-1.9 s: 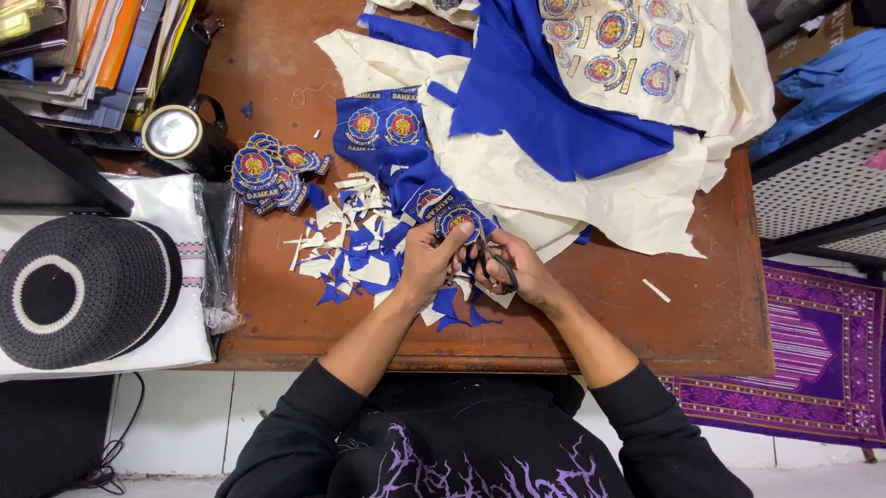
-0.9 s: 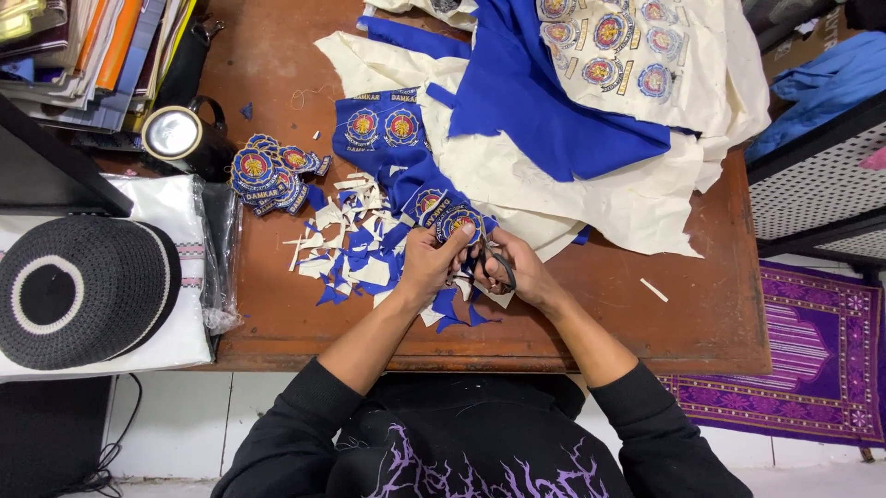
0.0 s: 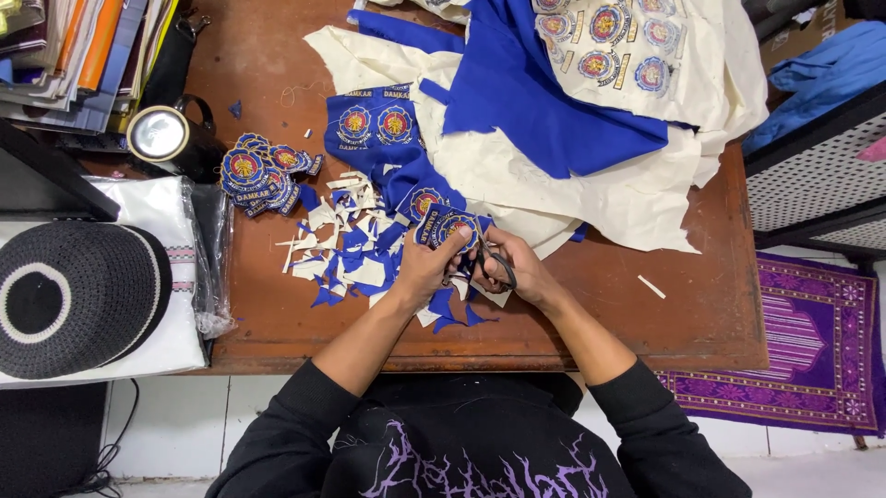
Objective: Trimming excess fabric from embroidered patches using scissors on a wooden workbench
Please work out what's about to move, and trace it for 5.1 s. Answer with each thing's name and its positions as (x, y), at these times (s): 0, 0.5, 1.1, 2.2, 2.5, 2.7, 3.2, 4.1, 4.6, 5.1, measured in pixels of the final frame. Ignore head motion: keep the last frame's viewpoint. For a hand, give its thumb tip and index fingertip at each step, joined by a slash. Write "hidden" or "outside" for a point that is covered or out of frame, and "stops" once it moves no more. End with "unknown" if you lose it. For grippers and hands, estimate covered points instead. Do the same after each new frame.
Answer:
left hand: (473, 226)/(465, 247) (467, 221)/(459, 252) (470, 224)/(463, 252) (474, 223)/(468, 249) (473, 221)/(467, 246) (473, 221)/(467, 246) (472, 221)/(466, 245) (470, 223)/(465, 246) (468, 222)/(463, 245) (455, 216)/(453, 247)

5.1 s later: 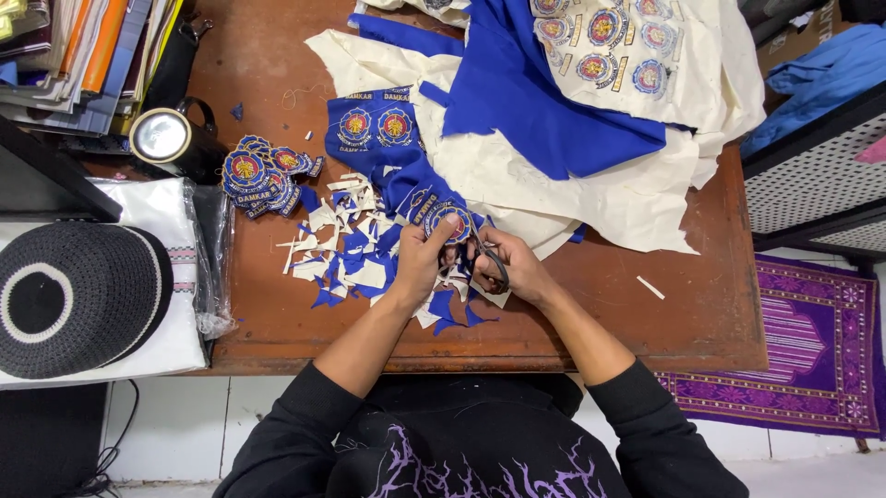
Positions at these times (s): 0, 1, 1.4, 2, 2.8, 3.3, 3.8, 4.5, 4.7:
blue embroidered patch: (444, 219) (443, 233) (444, 236) (445, 234) (441, 230) (450, 236) stops
left hand: (455, 217)/(453, 248) (462, 225)/(458, 240) (465, 225)/(459, 241) (464, 223)/(460, 241) (463, 230)/(458, 243) (467, 227)/(461, 250) stops
right hand: (473, 258)/(471, 258) (470, 266)/(470, 263) (471, 266)/(470, 262) (470, 267)/(469, 263) (469, 266)/(469, 261) (478, 264)/(471, 262) (479, 272)/(472, 261) (484, 275)/(473, 263) (485, 277)/(474, 265)

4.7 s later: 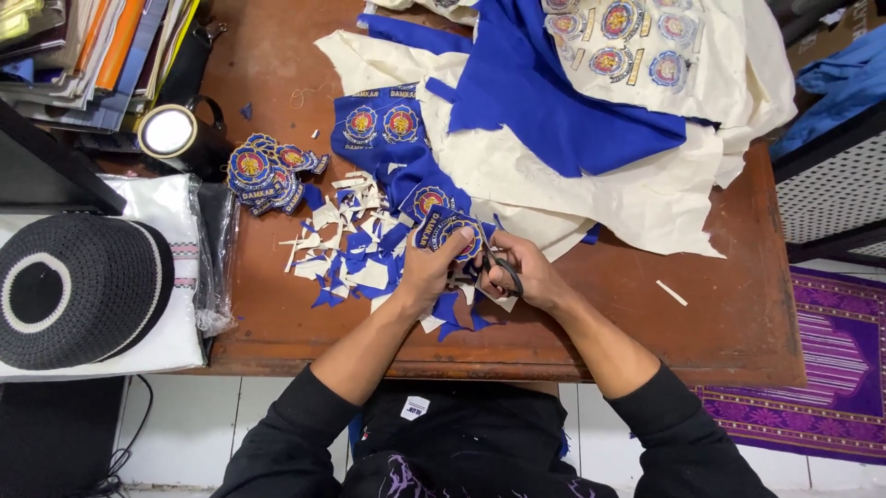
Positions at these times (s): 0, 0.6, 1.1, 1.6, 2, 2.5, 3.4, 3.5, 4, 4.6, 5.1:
blue embroidered patch: (454, 234) (474, 214) (448, 198) (447, 200) (453, 203) (453, 203) (448, 199) (446, 198) (450, 202) (458, 210) (459, 214)
left hand: (473, 226)/(467, 245) (494, 219)/(481, 238) (469, 197)/(459, 224) (467, 197)/(461, 221) (474, 202)/(465, 225) (473, 202)/(465, 227) (468, 196)/(461, 221) (463, 196)/(458, 219) (467, 201)/(462, 222) (478, 211)/(469, 225) (479, 216)/(475, 226)
right hand: (488, 274)/(477, 264) (504, 262)/(489, 255) (478, 263)/(478, 250) (482, 264)/(479, 253) (483, 260)/(479, 252) (481, 258)/(478, 251) (481, 261)/(479, 253) (482, 262)/(479, 253) (481, 261)/(477, 251) (485, 258)/(483, 250) (494, 261)/(480, 246)

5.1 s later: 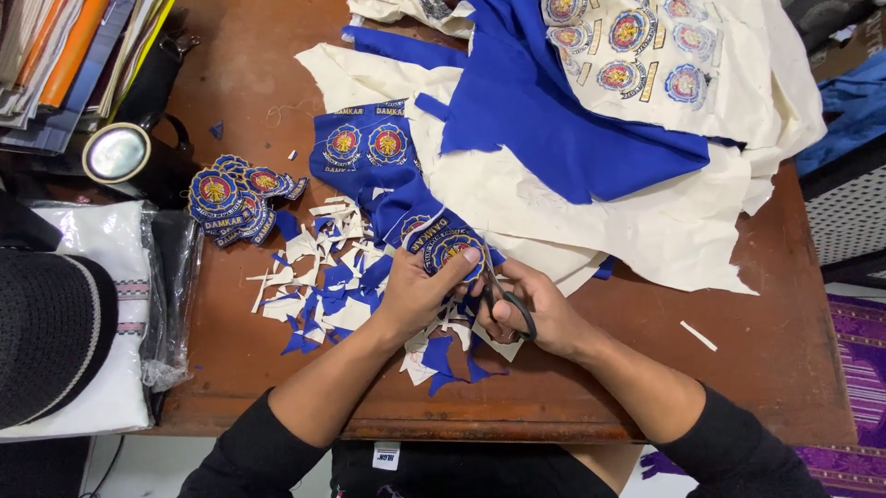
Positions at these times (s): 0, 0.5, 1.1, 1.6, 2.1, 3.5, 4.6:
right hand: (492, 308)/(475, 287) (494, 306)/(473, 280) (506, 309)/(474, 274) (503, 312)/(474, 283) (499, 314)/(477, 288) (498, 317)/(465, 269) (500, 316)/(467, 273)

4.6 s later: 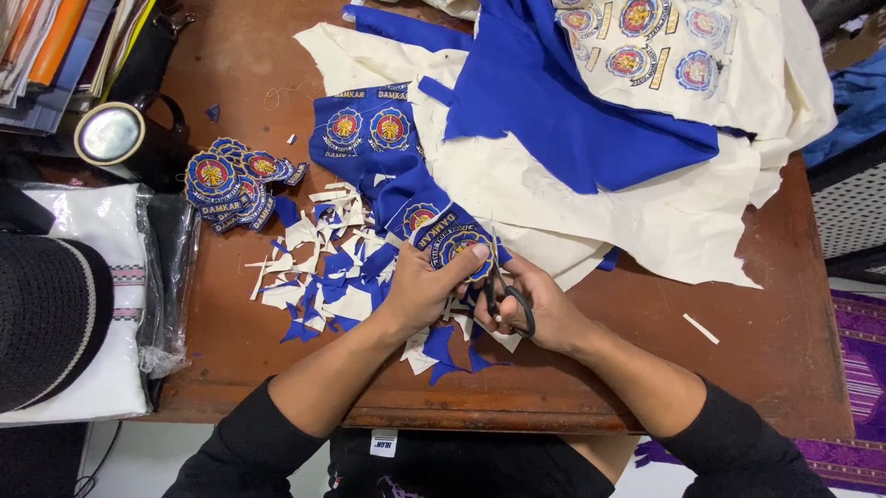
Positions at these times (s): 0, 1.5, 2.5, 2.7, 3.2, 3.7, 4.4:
blue embroidered patch: (458, 243) (465, 251) (463, 263) (463, 263) (462, 262) (464, 265) (467, 269)
left hand: (483, 248)/(474, 258) (479, 239)/(475, 258) (485, 245)/(472, 278) (487, 243)/(475, 277) (489, 243)/(480, 278) (487, 237)/(483, 271) (484, 244)/(492, 265)
right hand: (505, 308)/(470, 264) (505, 305)/(471, 259) (506, 317)/(469, 261) (505, 318)/(468, 259) (500, 318)/(468, 259) (484, 303)/(473, 269) (486, 300)/(477, 268)

